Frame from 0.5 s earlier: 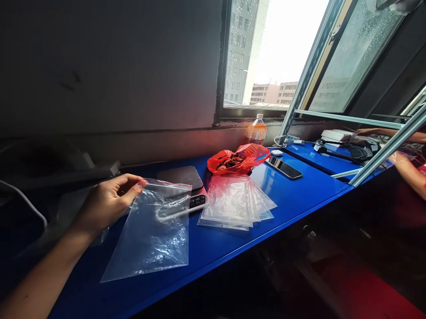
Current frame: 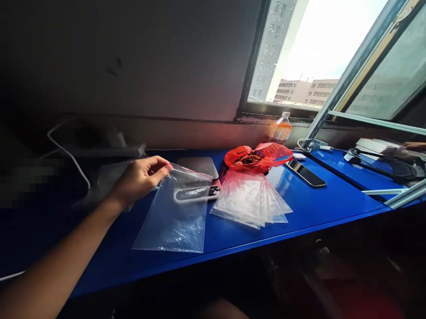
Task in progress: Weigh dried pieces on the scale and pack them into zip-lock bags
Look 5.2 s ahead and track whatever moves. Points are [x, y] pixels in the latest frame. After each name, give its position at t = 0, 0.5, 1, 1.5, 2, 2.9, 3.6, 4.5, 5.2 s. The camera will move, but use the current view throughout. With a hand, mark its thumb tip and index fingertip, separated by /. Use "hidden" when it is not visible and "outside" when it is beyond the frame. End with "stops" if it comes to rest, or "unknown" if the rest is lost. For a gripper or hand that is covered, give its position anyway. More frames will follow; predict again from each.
clear zip-lock bag: [177, 211] [209, 224] [260, 193] [267, 195] stops
clear zip-lock bag: [110, 180] [110, 180] [136, 178] [147, 165] [179, 157] [184, 210] [196, 210] [247, 67] [269, 143]
left hand: [176, 169]/[174, 171] [210, 163]/[206, 168] [153, 158]/[148, 157] [155, 151]/[144, 127] [178, 135]/[151, 103] [186, 167]/[185, 169] [198, 180]/[198, 184] [191, 42]/[181, 46] [242, 132]/[239, 136]

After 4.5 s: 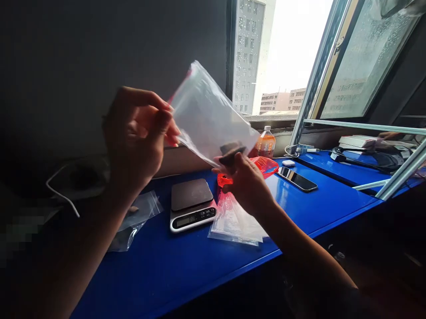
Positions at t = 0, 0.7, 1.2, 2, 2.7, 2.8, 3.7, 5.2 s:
clear zip-lock bag: [210, 120] [248, 162] [251, 139] [186, 199] [210, 263] [209, 261] [158, 214] [180, 231]
red plastic bag of dried pieces: [256, 168] [242, 170] [248, 185] stops
left hand: [168, 106]/[161, 108] [228, 152]/[226, 156] [221, 173]/[217, 167] [152, 177]/[158, 186] [199, 217]/[198, 225] [198, 215]/[196, 225] [129, 181]/[116, 202] [155, 190]/[147, 210]
right hand: [231, 156]/[223, 159] [263, 160]/[258, 155] [254, 119]/[254, 121] [237, 151]/[222, 163] [201, 213]/[192, 203] [201, 213]/[191, 203] [228, 168]/[230, 165] [204, 189]/[203, 186]

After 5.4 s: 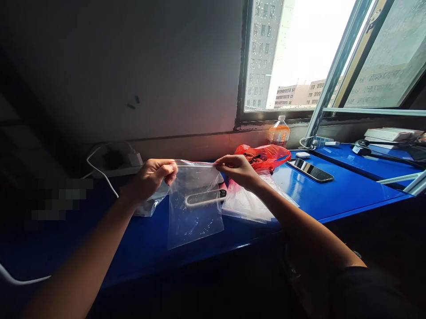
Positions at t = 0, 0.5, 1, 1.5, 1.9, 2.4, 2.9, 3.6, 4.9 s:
clear zip-lock bag: [195, 201] [215, 150] [270, 195] [255, 195] [253, 194] [248, 194] [235, 202] [231, 210] [228, 200]
left hand: [174, 166]/[170, 182] [173, 182]/[178, 181] [171, 188]/[177, 186] [173, 188]/[178, 186] [174, 189]/[179, 186] [179, 178]/[180, 178] [217, 168]/[217, 180] [221, 176]/[221, 188] [207, 176]/[208, 172]
right hand: [214, 168]/[214, 168] [251, 139]/[250, 136] [270, 171]/[264, 173] [256, 178]/[251, 178] [248, 175]/[246, 176] [248, 174]/[244, 176] [214, 170]/[210, 174] [219, 173]/[215, 173] [233, 165]/[232, 165]

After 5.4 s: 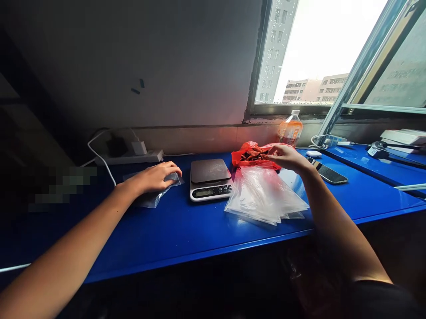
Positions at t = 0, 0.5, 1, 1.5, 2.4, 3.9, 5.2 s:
clear zip-lock bag: [257, 194] [274, 192] stops
clear zip-lock bag: [150, 184] [153, 183] [200, 186] [216, 191] [195, 200] hidden [259, 128]
left hand: [176, 180]/[181, 177] [177, 181]/[179, 181] [193, 182]/[194, 184] [204, 192]/[209, 189] [199, 194]/[197, 199] [212, 95]/[207, 96] [189, 179]/[194, 162]

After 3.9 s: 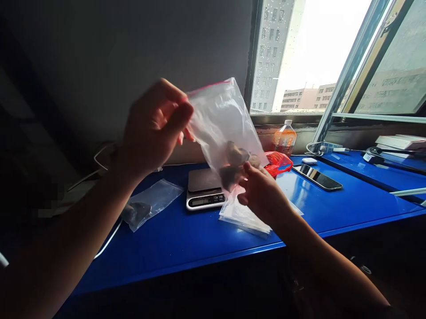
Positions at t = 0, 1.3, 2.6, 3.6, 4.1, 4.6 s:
clear zip-lock bag: [225, 133] [252, 139] [256, 115] [209, 216] [227, 245] [219, 230]
left hand: [201, 117]/[198, 117] [186, 189]/[192, 172] [194, 189]/[198, 183] [188, 186]/[183, 200] [204, 204]/[204, 209] [191, 195]/[185, 209]
right hand: [243, 167]/[240, 169] [256, 127]/[255, 125] [272, 106]/[271, 108] [227, 169]/[231, 170] [211, 201]/[204, 197] [218, 187]/[216, 186]

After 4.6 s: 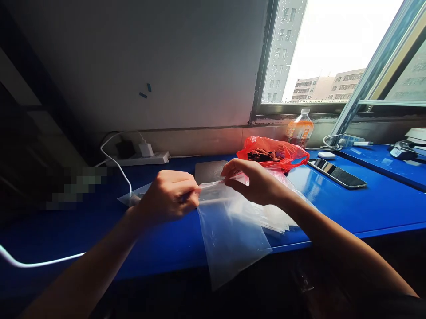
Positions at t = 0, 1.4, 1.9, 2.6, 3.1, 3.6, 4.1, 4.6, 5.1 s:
clear zip-lock bag: [230, 230] hidden [282, 192] stops
clear zip-lock bag: [138, 198] [138, 198] [157, 201] [186, 213] [183, 207] [183, 213] [225, 68] [320, 131] [277, 122]
left hand: [197, 189]/[191, 203] [181, 182]/[185, 180] [183, 175]/[184, 179] [202, 193]/[206, 194] [194, 184]/[197, 187] [185, 177]/[183, 176] [183, 58]/[183, 65] [254, 152]/[248, 133] [257, 119]/[252, 123]

